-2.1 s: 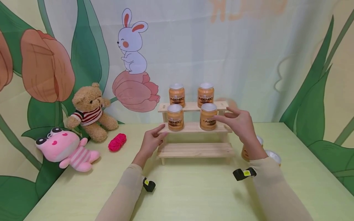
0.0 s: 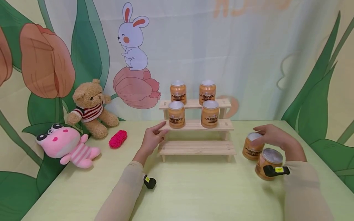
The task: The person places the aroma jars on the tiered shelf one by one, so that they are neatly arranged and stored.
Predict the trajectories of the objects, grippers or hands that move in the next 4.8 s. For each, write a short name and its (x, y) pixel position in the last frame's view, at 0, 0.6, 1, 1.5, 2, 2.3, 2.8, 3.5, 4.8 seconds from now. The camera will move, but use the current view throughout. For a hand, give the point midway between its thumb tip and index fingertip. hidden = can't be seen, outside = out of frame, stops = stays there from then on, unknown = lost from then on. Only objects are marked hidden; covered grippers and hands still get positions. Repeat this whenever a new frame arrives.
orange aroma jar with white lid: (253, 145) (254, 146) (252, 144) (253, 137) (244, 134) (230, 136) (205, 140) (186, 139) (177, 139)
right hand: (245, 134) (246, 138) (244, 135) (245, 128) (238, 126) (223, 129) (201, 133) (182, 133) (176, 130)

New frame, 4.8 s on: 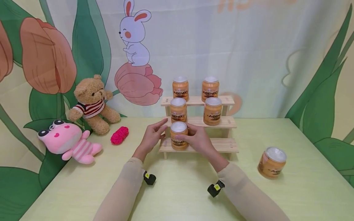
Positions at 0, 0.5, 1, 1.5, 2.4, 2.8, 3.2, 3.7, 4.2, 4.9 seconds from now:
orange aroma jar with white lid: (272, 163) (272, 163) (272, 163) (272, 163) (272, 162) (263, 153) (258, 139) (256, 139) (259, 127) (236, 132)
right hand: (178, 127) (182, 126) (194, 123) (224, 121) (262, 147) (256, 147) (251, 132) (250, 130) (252, 118) (230, 123)

